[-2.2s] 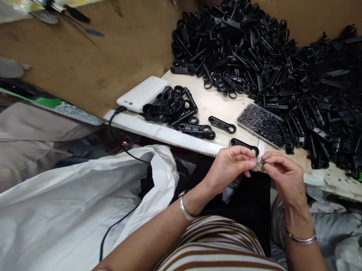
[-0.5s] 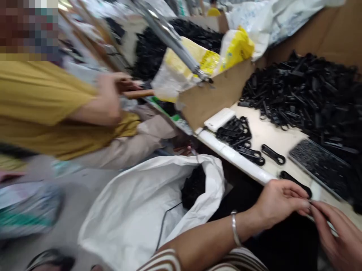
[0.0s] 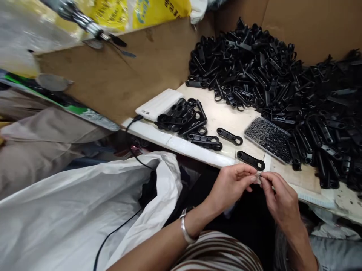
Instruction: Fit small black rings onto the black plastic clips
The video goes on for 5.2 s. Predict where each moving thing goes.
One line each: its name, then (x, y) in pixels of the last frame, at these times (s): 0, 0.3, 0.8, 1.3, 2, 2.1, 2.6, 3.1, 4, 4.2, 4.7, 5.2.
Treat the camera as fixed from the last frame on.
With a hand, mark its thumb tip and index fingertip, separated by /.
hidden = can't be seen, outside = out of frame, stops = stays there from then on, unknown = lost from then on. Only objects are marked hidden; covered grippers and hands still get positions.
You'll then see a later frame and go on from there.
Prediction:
black plastic clip: (251, 160) (256, 162) (262, 167) (262, 167) (267, 167) (267, 168) (269, 169) (265, 167) stops
small ring with metal pin: (259, 175) (271, 173) (270, 170) (273, 170) (270, 171) (270, 171) (269, 171) (270, 170) hidden hidden hidden hidden
left hand: (258, 177)/(259, 175) (248, 160)/(251, 160) (255, 171)/(256, 169) (254, 174)/(256, 168) (264, 162)/(266, 166) (263, 162)/(265, 168) (263, 163)/(266, 168) (258, 170)/(263, 163) (255, 170)/(262, 167) (255, 170)/(261, 167) (255, 170)/(261, 168) (253, 169)/(261, 164)
right hand: (267, 180)/(262, 178) (276, 175)/(271, 175) (275, 172)/(272, 173) (278, 171)/(275, 172) (274, 174)/(271, 176) (274, 174)/(270, 176) (273, 173)/(270, 176) (273, 174)/(271, 174) (269, 170)/(266, 174) (270, 169)/(266, 172) (271, 169)/(270, 175) (268, 169)/(268, 177)

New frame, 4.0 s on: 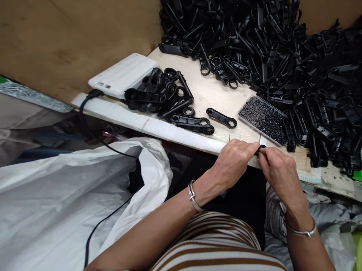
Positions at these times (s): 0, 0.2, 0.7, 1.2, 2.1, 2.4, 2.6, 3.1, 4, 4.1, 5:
black plastic clip: (259, 150) (259, 150) (260, 150) (258, 150) (266, 151) (261, 153) (261, 154) (274, 156) hidden hidden hidden
black plastic clip: (221, 117) (221, 117) (221, 117) (221, 117) (221, 117) (221, 117) (221, 117) (221, 117) (227, 118) (225, 117) (247, 141)
left hand: (248, 154)/(255, 150) (249, 154)/(255, 151) (248, 154)/(255, 152) (247, 153)/(254, 147) (263, 158)/(266, 155) (258, 156)/(262, 153) (259, 158)/(263, 155) (271, 172)/(279, 163) (228, 118)/(231, 123) (224, 120)/(230, 124) (259, 134)/(257, 136)
right hand: (263, 154)/(259, 157) (264, 153)/(260, 156) (265, 152)/(263, 158) (262, 153)/(262, 160) (265, 154)/(272, 144) (265, 155)/(270, 143) (267, 156)/(271, 144) (275, 154)/(274, 143) unknown

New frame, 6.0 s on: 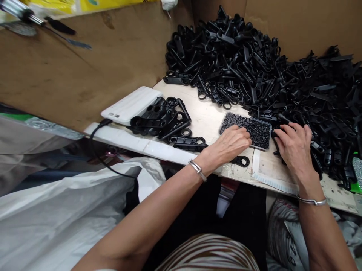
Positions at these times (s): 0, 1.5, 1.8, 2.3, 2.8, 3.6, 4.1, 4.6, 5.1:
small ring with metal pin: hidden hidden hidden (256, 138) (246, 125) (244, 130) (256, 143) (254, 146) (254, 149)
left hand: (245, 143)/(243, 147) (233, 124)/(236, 131) (238, 123)/(241, 130) (247, 130)/(249, 127) (244, 128)/(247, 127) (242, 131)/(242, 128) (260, 144)/(252, 135) (259, 148)/(253, 138) (253, 151)/(256, 143)
right hand: (277, 136)/(274, 132) (268, 139)/(266, 139) (267, 141)/(267, 140) (258, 137)/(258, 136) (246, 125)/(248, 126) (246, 132)/(247, 130) (257, 147)/(260, 143) (256, 148)/(257, 146) (259, 151)/(252, 153)

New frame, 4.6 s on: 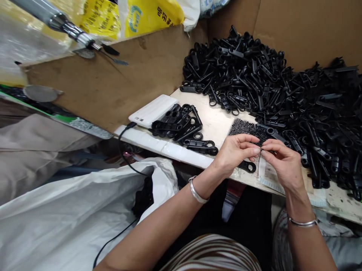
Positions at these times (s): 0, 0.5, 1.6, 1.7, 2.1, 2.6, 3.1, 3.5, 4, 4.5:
black plastic clip: (245, 166) (245, 166) (251, 167) (252, 168) (252, 168) (252, 168) (250, 168) (251, 168) (258, 167) (257, 165)
small ring with metal pin: (261, 150) (261, 153) (260, 168) (261, 169) hidden hidden hidden hidden hidden hidden
left hand: (265, 151)/(260, 142) (260, 155)/(262, 147) (243, 167)/(243, 168) (245, 169)/(245, 170) (246, 170)/(244, 170) (244, 170)/(246, 171) (244, 170)/(245, 172) (245, 170)/(247, 168) (251, 174)/(253, 175) (255, 177)/(256, 176)
right hand: (262, 152)/(263, 150) (265, 154)/(259, 156) (266, 170)/(263, 173) (267, 171)/(263, 174) (262, 171)/(259, 175) (259, 172)/(259, 180) (261, 170)/(262, 181) (259, 172)/(255, 176) (258, 170)/(266, 159) (259, 167)/(261, 155)

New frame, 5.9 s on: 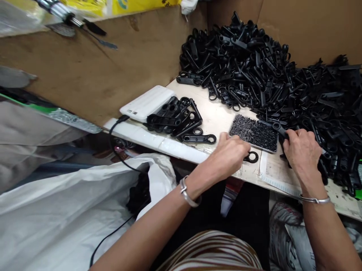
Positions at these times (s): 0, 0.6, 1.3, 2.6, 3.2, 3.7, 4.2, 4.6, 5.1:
small ring with metal pin: hidden hidden hidden hidden hidden (255, 144) (256, 151) (254, 152) (256, 156)
left hand: (243, 150)/(241, 159) (240, 160)/(241, 162) (237, 131)/(239, 140) unknown
right hand: (288, 138)/(287, 136) (277, 153)/(274, 149) (262, 139)/(257, 141) unknown

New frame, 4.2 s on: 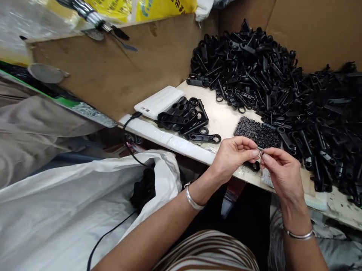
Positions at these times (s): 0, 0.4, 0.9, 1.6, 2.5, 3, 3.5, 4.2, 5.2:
black plastic clip: (251, 165) (251, 165) (251, 165) (249, 163) (258, 161) (258, 168) (257, 168) (259, 169) (267, 165)
small ring with metal pin: (261, 153) (259, 154) (260, 157) (264, 168) (267, 169) (262, 170) hidden hidden hidden
left hand: (264, 154)/(257, 149) (263, 157)/(257, 152) (258, 159)/(258, 160) (240, 160)/(247, 159) (248, 163)/(251, 162) (249, 170)/(251, 168) (251, 169)/(251, 168) (247, 167)/(251, 169) (260, 170)/(261, 166)
right hand: (263, 156)/(265, 151) (259, 158)/(262, 153) (262, 160)/(259, 161) (267, 167)/(265, 171) (270, 170)/(268, 172) (266, 171)/(264, 174) (263, 171)/(261, 178) (266, 172)/(266, 183) (268, 169)/(275, 160)

